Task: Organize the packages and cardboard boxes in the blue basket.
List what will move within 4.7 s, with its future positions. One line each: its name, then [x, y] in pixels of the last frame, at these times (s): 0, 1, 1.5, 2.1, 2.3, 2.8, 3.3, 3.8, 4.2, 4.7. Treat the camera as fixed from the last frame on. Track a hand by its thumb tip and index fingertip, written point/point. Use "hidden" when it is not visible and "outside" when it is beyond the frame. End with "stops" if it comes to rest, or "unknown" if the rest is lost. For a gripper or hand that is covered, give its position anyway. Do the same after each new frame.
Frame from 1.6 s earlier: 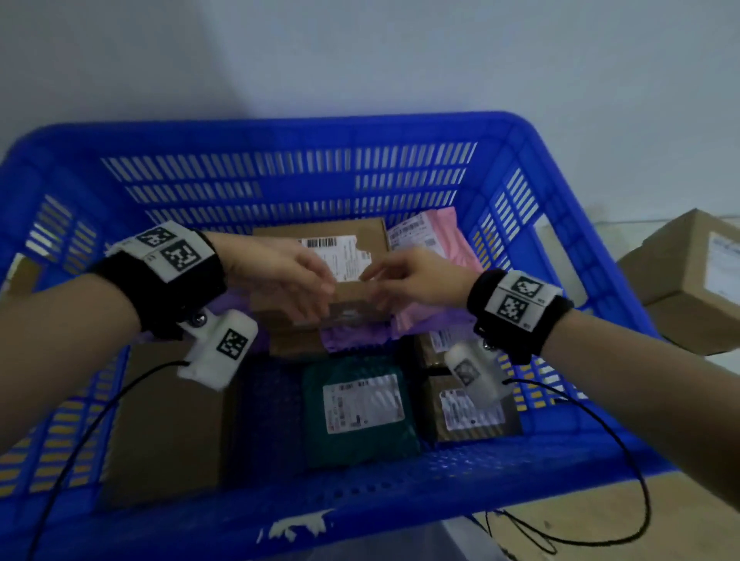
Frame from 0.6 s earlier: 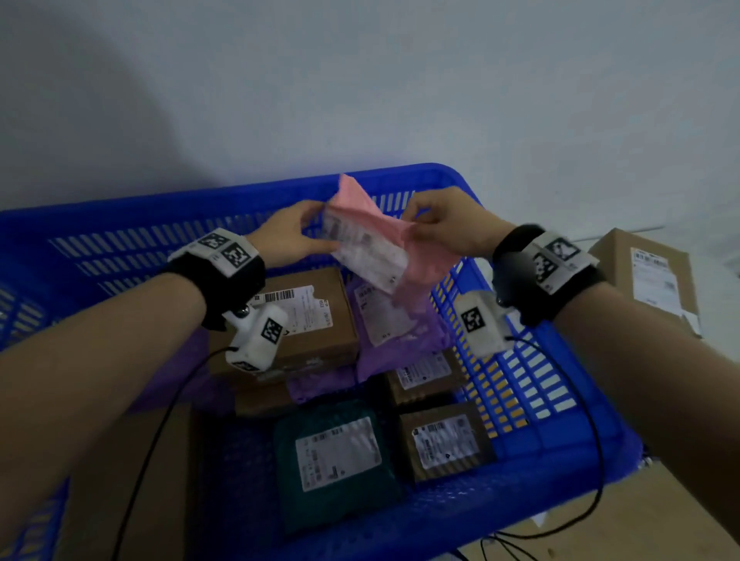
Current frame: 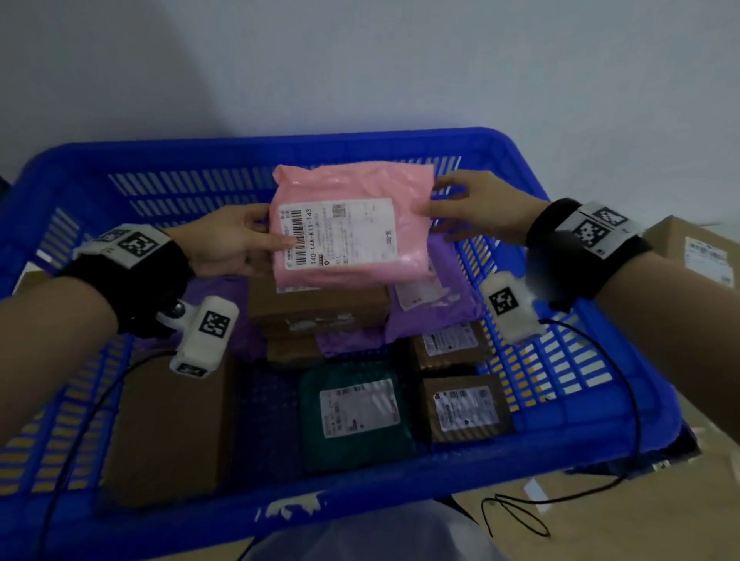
pink mailer with white label: [351, 226] [341, 385] [339, 405] stops
large flat cardboard box with label: [318, 303] [318, 303] [318, 303] [318, 303] [318, 303] [303, 273] [295, 267] [323, 386] [340, 411] [350, 413]
left hand: [297, 250]/[309, 222] [285, 387]/[288, 392] [299, 402]/[293, 406] [243, 334]/[246, 337] [243, 289]/[250, 299] [260, 269]/[258, 279] [253, 248]/[254, 229] [277, 355]/[265, 343] [285, 389]/[284, 384] [293, 300]/[284, 325]
right hand: [416, 212]/[420, 200] [396, 377]/[399, 378] [385, 395]/[392, 397] [379, 300]/[375, 298] [385, 265]/[386, 257] [367, 278]/[368, 266] [384, 287]/[392, 204] [396, 355]/[379, 346] [391, 371]/[374, 360] [391, 308]/[393, 319]

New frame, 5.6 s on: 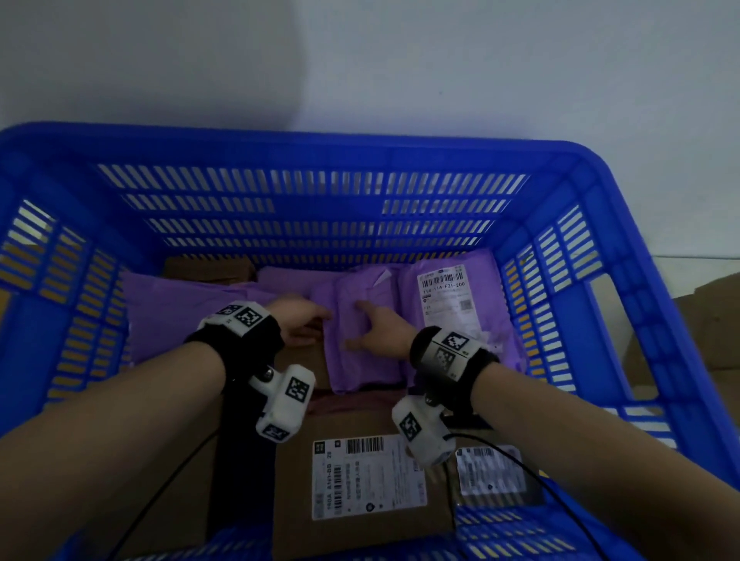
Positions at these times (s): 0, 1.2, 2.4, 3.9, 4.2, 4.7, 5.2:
purple mailer with white label: [362, 330] [405, 327] [494, 292] [472, 287] stops
small thick purple mailer: hidden hidden hidden [382, 282] [384, 285] [380, 305] [390, 297]
left hand: [333, 316]/[329, 318] [356, 267]/[354, 273] [444, 305]/[452, 295] [313, 318]/[327, 300] [311, 310]/[325, 298] [350, 311]/[349, 314] [367, 300]/[359, 324]
right hand: [343, 344]/[360, 300] [412, 287]/[415, 293] [459, 306]/[491, 262] [356, 333]/[360, 321] [364, 318]/[369, 313] [398, 290]/[406, 292] [427, 290]/[426, 289]

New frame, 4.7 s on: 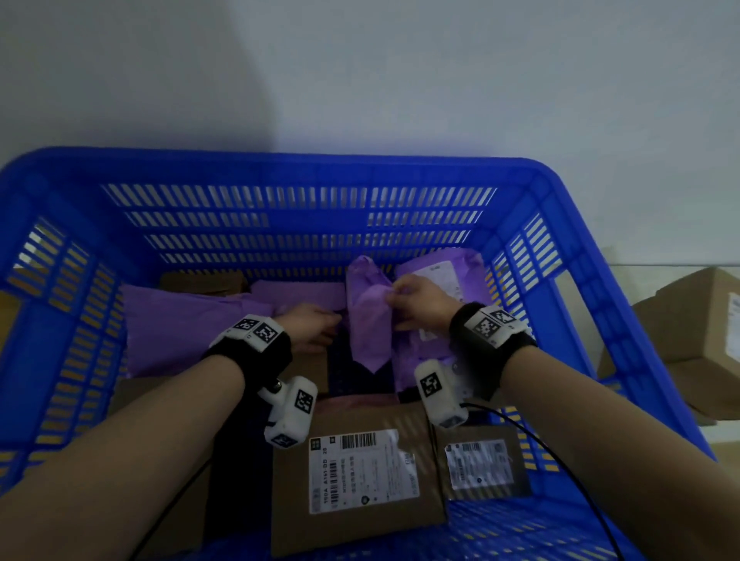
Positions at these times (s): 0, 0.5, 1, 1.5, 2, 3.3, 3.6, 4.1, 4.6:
purple mailer with white label: [445, 283] [445, 283] [445, 283] [445, 283] [440, 302] [462, 291] stops
small thick purple mailer: [369, 313] [378, 306] [378, 300] [374, 297] [338, 311] [356, 334] [368, 321] [358, 315] [360, 311]
left hand: [341, 319]/[340, 323] [357, 308]/[349, 333] [372, 300]/[373, 314] [380, 306]/[385, 313] [341, 326]/[333, 317] [365, 345]/[346, 338] [372, 337]/[355, 327] [366, 332]/[342, 304] [365, 324]/[329, 290]
right hand: [385, 297]/[393, 298] [412, 296]/[411, 294] [419, 307]/[415, 307] [432, 319]/[430, 293] [421, 343]/[400, 315] [440, 354]/[435, 321] [437, 351]/[431, 312] [418, 367]/[392, 349] [433, 364]/[410, 335]

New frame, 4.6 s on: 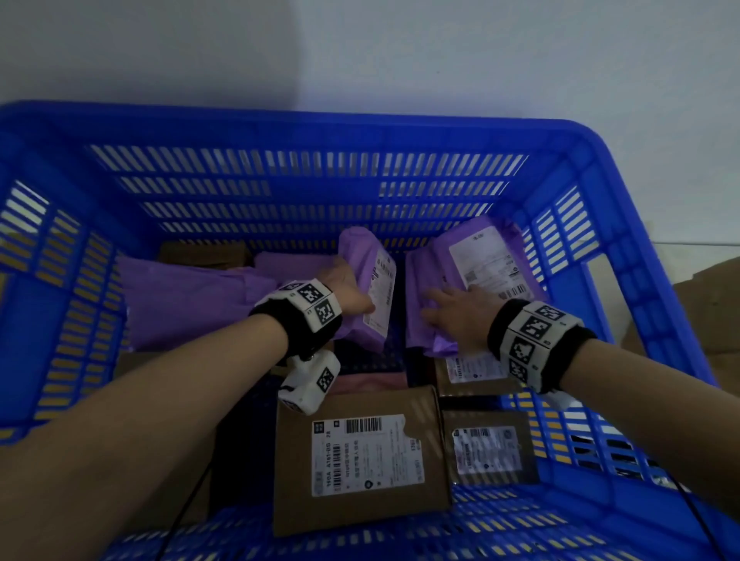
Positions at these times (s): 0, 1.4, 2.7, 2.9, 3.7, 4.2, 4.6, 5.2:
purple mailer with white label: [486, 266] [479, 266] [377, 300] [362, 296] [386, 298] [360, 313] stops
small thick purple mailer: [368, 287] [388, 305] hidden hidden hidden hidden hidden hidden
small cardboard box: [296, 351] [296, 351] [296, 351] [296, 351] [296, 351] [296, 351] [286, 343] [283, 337]
left hand: [372, 302]/[335, 264] [377, 321]/[369, 297] [355, 283]/[352, 269] [339, 276]/[340, 258] [366, 288]/[350, 284] [275, 271]/[277, 267] [271, 323]/[265, 331] [268, 322]/[284, 318]
right hand: [444, 347]/[420, 314] [441, 307]/[437, 257] [402, 334]/[405, 275] [433, 359]/[402, 299] [432, 324]/[424, 275] [348, 288]/[351, 255] [324, 314]/[327, 317] [314, 308]/[324, 307]

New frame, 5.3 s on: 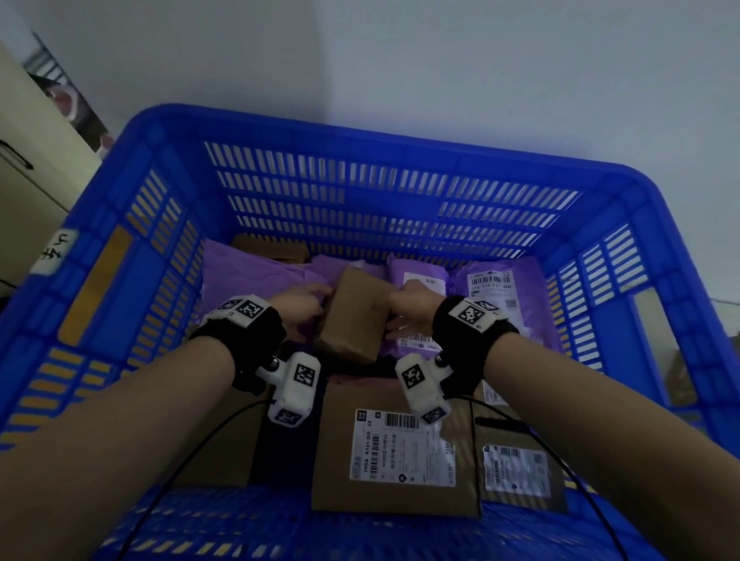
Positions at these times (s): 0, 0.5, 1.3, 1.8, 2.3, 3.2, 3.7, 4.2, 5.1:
small cardboard box: [355, 313] [356, 311] [380, 241] [368, 225] [382, 228] [348, 311] [356, 330] [367, 329] [361, 341]
large purple mailer: [249, 278] [249, 278] [249, 278] [249, 278] [249, 278] [249, 278] [249, 278] [249, 278] [269, 297]
left hand: [319, 310]/[335, 295] [350, 303]/[344, 302] [352, 226]/[346, 239] [356, 223]/[336, 142] [371, 234]/[359, 118] [348, 316]/[335, 293] [364, 334]/[336, 313] [361, 336]/[341, 294] [232, 258]/[244, 264]
right hand: [370, 304]/[377, 307] [363, 292]/[376, 306] [414, 256]/[421, 213] [416, 170]/[425, 111] [384, 241]/[386, 160] [391, 306]/[385, 279] [407, 336]/[394, 307] [412, 335]/[401, 309] [302, 299]/[293, 271]

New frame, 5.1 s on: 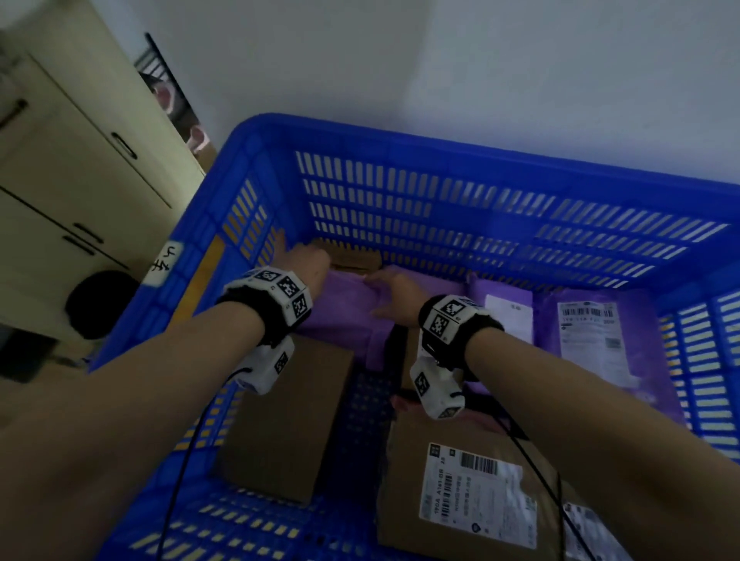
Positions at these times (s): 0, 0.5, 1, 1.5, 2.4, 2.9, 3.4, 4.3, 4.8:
large purple mailer: [343, 310] [351, 316] [437, 294] [468, 393] [492, 319] [505, 306] [505, 333] [506, 312] [506, 312]
plain pink mailer: hidden [340, 347] [340, 347] [340, 347] [340, 347] [340, 347] [340, 347] [344, 324] [328, 305]
left hand: [309, 265]/[318, 270] [329, 255]/[333, 265] [400, 198]/[395, 194] [482, 360]/[477, 331] [441, 305]/[437, 270] [491, 276]/[493, 224] [456, 341]/[454, 317] [314, 287]/[307, 270] [299, 294]/[287, 291]
right hand: [373, 313]/[366, 281] [415, 302]/[400, 284] [475, 241]/[467, 232] [481, 318]/[476, 317] [583, 272]/[629, 235] [528, 287]/[525, 251] [526, 340]/[539, 320] [403, 310]/[416, 288] [369, 301]/[370, 300]

